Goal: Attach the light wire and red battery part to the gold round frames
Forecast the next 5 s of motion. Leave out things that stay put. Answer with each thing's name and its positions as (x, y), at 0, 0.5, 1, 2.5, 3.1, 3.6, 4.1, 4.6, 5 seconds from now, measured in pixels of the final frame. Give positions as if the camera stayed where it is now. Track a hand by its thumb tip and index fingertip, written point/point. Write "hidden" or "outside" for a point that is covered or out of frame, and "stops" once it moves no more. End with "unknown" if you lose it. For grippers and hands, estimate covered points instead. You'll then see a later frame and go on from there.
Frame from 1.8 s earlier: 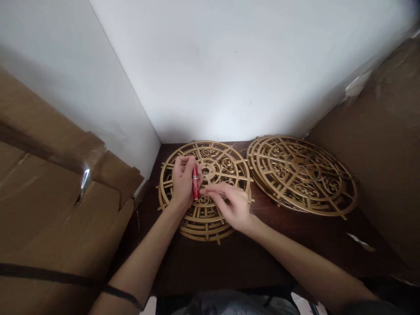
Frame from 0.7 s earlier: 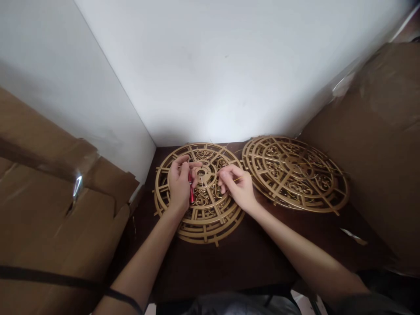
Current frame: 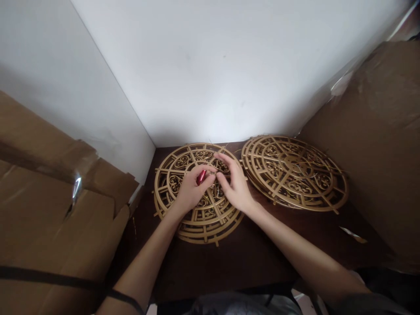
red battery: (201, 177) (196, 180) (190, 183) (183, 184) (183, 186) stops
thin light wire: (215, 172) (211, 169) (203, 166) (197, 168) (200, 173) (204, 168) (203, 164) stops
left hand: (214, 178)/(217, 173) (211, 169)/(214, 172) (199, 176)/(198, 161) (188, 159)/(188, 159) stops
right hand: (219, 173)/(218, 154) (215, 168)/(203, 156) (206, 163)/(207, 168) (209, 169)/(199, 172) (206, 177)/(207, 180) (215, 171)/(217, 175) (216, 167)/(213, 171) (213, 168)/(212, 173) (216, 174)/(208, 175)

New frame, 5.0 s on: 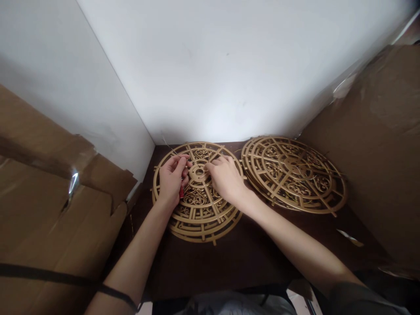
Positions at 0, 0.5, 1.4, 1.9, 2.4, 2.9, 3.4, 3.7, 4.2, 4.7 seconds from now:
left hand: (190, 158)/(189, 158) (190, 158)/(189, 159) (192, 158)/(194, 159) (193, 158)/(194, 160) (195, 160)/(195, 163) (199, 162)/(195, 163) (195, 161)/(192, 161) (196, 161)/(193, 162) (200, 164)/(198, 164) (199, 163)/(196, 165)
right hand: (216, 174)/(207, 174) (218, 170)/(207, 162) (202, 167)/(197, 156) (195, 170)/(195, 181) (196, 171)/(196, 181) (199, 167)/(198, 175) (200, 167)/(198, 176) (198, 169)/(195, 175) stops

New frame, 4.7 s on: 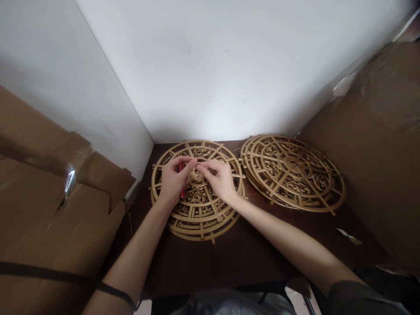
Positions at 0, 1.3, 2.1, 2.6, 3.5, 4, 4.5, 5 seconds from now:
red battery: (182, 179) (182, 179) (182, 176) (183, 175) (183, 169) (186, 170) stops
left hand: (198, 161)/(194, 163) (197, 161)/(194, 164) (199, 164)/(196, 158) (199, 164)/(195, 157) (198, 161)/(193, 158) (200, 163)/(194, 158) (202, 163)/(200, 159) (200, 164)/(200, 156)
right hand: (197, 166)/(195, 172) (199, 164)/(196, 161) (201, 163)/(200, 168) (207, 159)/(205, 162) (204, 160)/(202, 163) (204, 161)/(202, 165) (204, 163)/(200, 163) (204, 163)/(199, 161)

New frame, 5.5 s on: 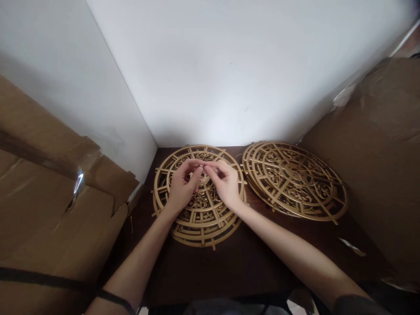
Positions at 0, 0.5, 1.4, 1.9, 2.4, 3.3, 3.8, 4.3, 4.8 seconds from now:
red battery: hidden hidden (187, 186) (184, 183) (184, 178) stops
thin light wire: (203, 166) (198, 166) (197, 168) (192, 176) (191, 190) stops
left hand: (204, 169)/(205, 165) (198, 166)/(198, 162) (194, 164)/(192, 161) (187, 161)/(187, 160) (182, 158)/(180, 158) (180, 158)/(178, 159) stops
right hand: (206, 168)/(203, 166) (204, 171)/(199, 170) (206, 173)/(202, 174) (197, 181)/(195, 182) (193, 193)/(194, 196) (193, 195)/(198, 198) stops

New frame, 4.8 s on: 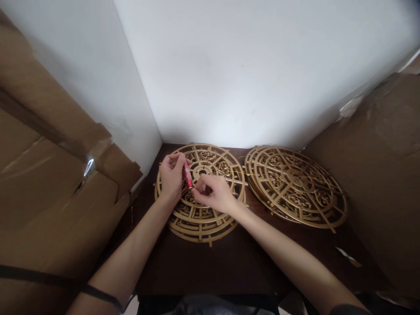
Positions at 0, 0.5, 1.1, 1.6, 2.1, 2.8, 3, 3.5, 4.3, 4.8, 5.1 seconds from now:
left hand: (186, 155)/(183, 157) (186, 154)/(182, 157) (188, 155)/(184, 157) (189, 155)/(186, 158) (190, 156)/(186, 158) (191, 157)/(188, 158) (191, 156)/(188, 157) (191, 157)/(188, 157) (189, 156)/(187, 158) (191, 157)/(189, 159) (194, 159)/(191, 159)

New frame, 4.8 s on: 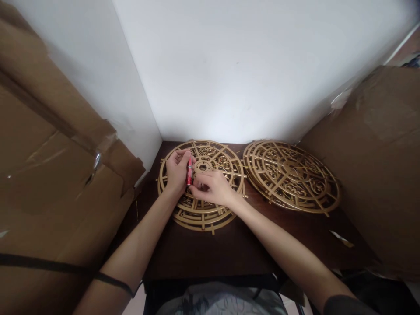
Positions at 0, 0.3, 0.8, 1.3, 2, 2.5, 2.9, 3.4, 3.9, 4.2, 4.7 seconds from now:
red battery: (190, 171) (191, 173) (190, 174) (193, 173) (202, 168) (200, 167) (201, 167) (204, 170) (206, 172) (207, 172) (202, 168)
thin light wire: (190, 186) (197, 177) (215, 163) (208, 166) (214, 163) stops
left hand: (192, 152)/(189, 153) (195, 153)/(191, 153) (195, 153)/(191, 153) (196, 154)/(191, 148) (213, 170)/(214, 162) (210, 165)/(210, 165) (210, 166)/(209, 151) (213, 172)/(212, 148) (212, 173)/(214, 156) (213, 173)/(214, 157) (212, 168)/(209, 154)
right hand: (193, 186)/(200, 192) (201, 180)/(204, 186) (228, 162)/(223, 162) (212, 172)/(210, 172) (218, 165)/(215, 164) (213, 167)/(212, 161) (214, 167)/(213, 162) (213, 166)/(209, 163) (214, 169)/(210, 166) (215, 167)/(213, 169) (215, 167)/(214, 163)

